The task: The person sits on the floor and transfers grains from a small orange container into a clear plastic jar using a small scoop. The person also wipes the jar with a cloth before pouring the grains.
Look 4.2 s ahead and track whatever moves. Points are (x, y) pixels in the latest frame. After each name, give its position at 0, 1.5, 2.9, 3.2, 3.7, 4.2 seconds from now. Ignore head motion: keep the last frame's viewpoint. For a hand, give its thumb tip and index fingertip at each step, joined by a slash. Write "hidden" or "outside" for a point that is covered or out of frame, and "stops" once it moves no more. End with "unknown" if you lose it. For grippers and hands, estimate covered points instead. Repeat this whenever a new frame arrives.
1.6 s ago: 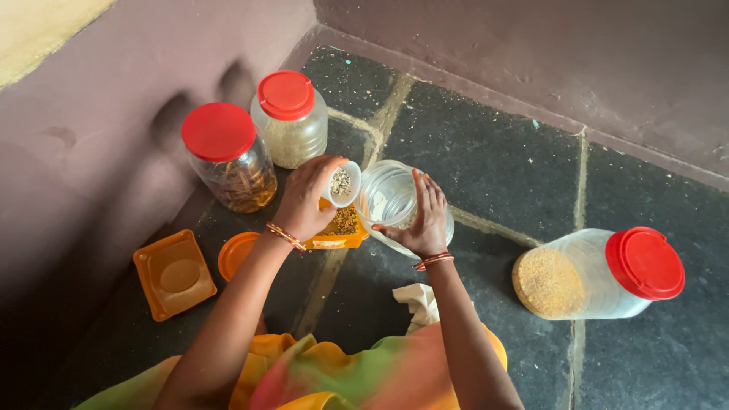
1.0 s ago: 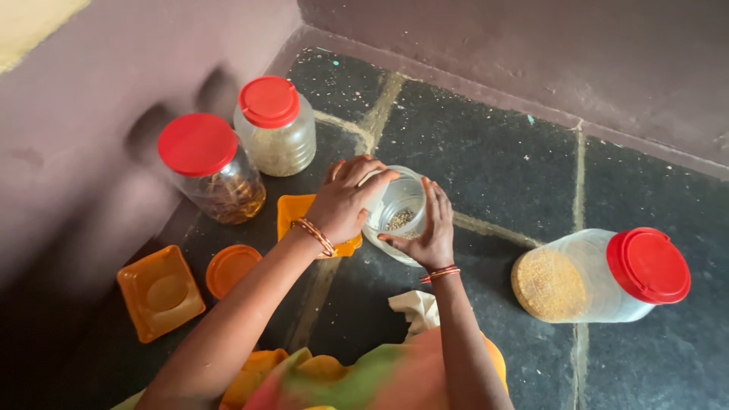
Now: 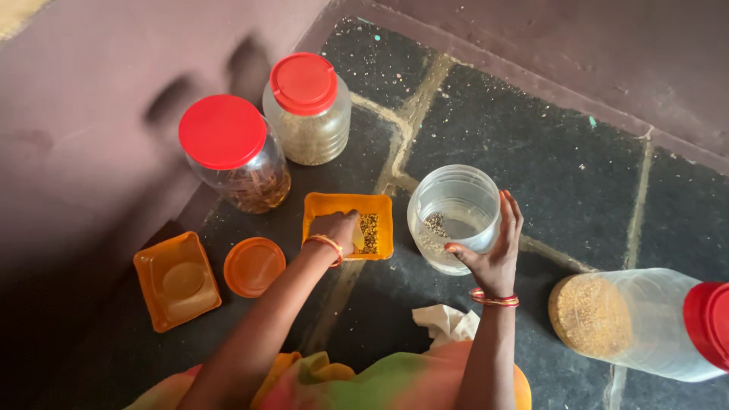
small clear plastic scoop cup: (357, 233) (384, 209) (351, 227) (349, 232) (352, 210) (415, 205)
clear plastic jar without lid: (453, 219) (427, 219) (427, 215) (429, 215) (437, 214) (440, 217)
left hand: (350, 242)/(353, 220) (384, 236)/(394, 182) (347, 234)/(351, 212) (346, 233)/(353, 220) (352, 237)/(341, 211) (402, 231)/(426, 185)
right hand: (444, 251)/(503, 195) (413, 263)/(461, 200) (419, 258)/(470, 196) (421, 259)/(471, 196) (428, 256)/(480, 195) (428, 258)/(481, 197)

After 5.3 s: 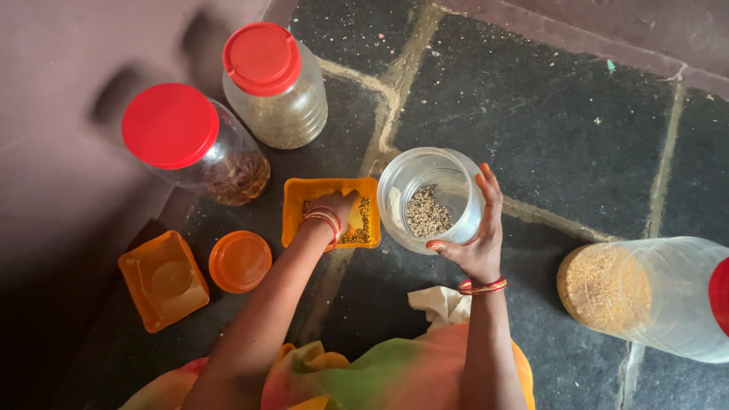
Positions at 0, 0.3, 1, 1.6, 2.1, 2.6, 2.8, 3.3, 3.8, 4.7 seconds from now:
small clear plastic scoop cup: (351, 214) (364, 216) (341, 186) (388, 193) (331, 268) (323, 267) stops
clear plastic jar without lid: (429, 200) (431, 200) (435, 207) (449, 203) (452, 201) (447, 207) (452, 213) (436, 239) (388, 245) (387, 261)
orange rectangular grain container: (331, 213) (331, 213) (331, 213) (331, 213) (331, 213) (338, 222) (334, 215) (320, 191) (368, 141) (407, 143)
left hand: (348, 220)/(352, 199) (367, 202)/(365, 201) (353, 211)/(329, 154) (395, 226)/(393, 155) (309, 280)/(318, 272) (315, 221)/(299, 216) (309, 204)/(296, 197) (280, 96)/(271, 66) (335, 95)/(313, 66) (359, 144)/(349, 114)
right hand: (426, 251)/(479, 175) (426, 251)/(480, 176) (428, 251)/(483, 176) (440, 245)/(495, 174) (456, 229)/(505, 174) (464, 230)/(514, 180) (463, 235)/(518, 191) (439, 235)/(500, 196) (401, 239)/(459, 196) (484, 160)/(490, 139)

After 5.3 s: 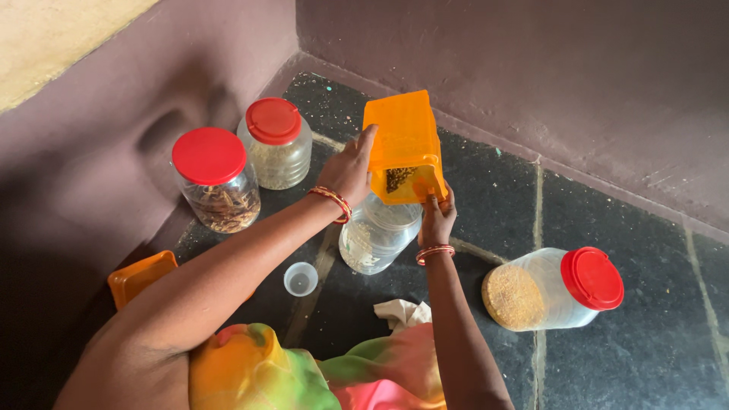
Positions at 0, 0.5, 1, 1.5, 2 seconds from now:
left hand: (368, 172)/(371, 123) (361, 177)/(372, 131) (355, 176)/(373, 132) stops

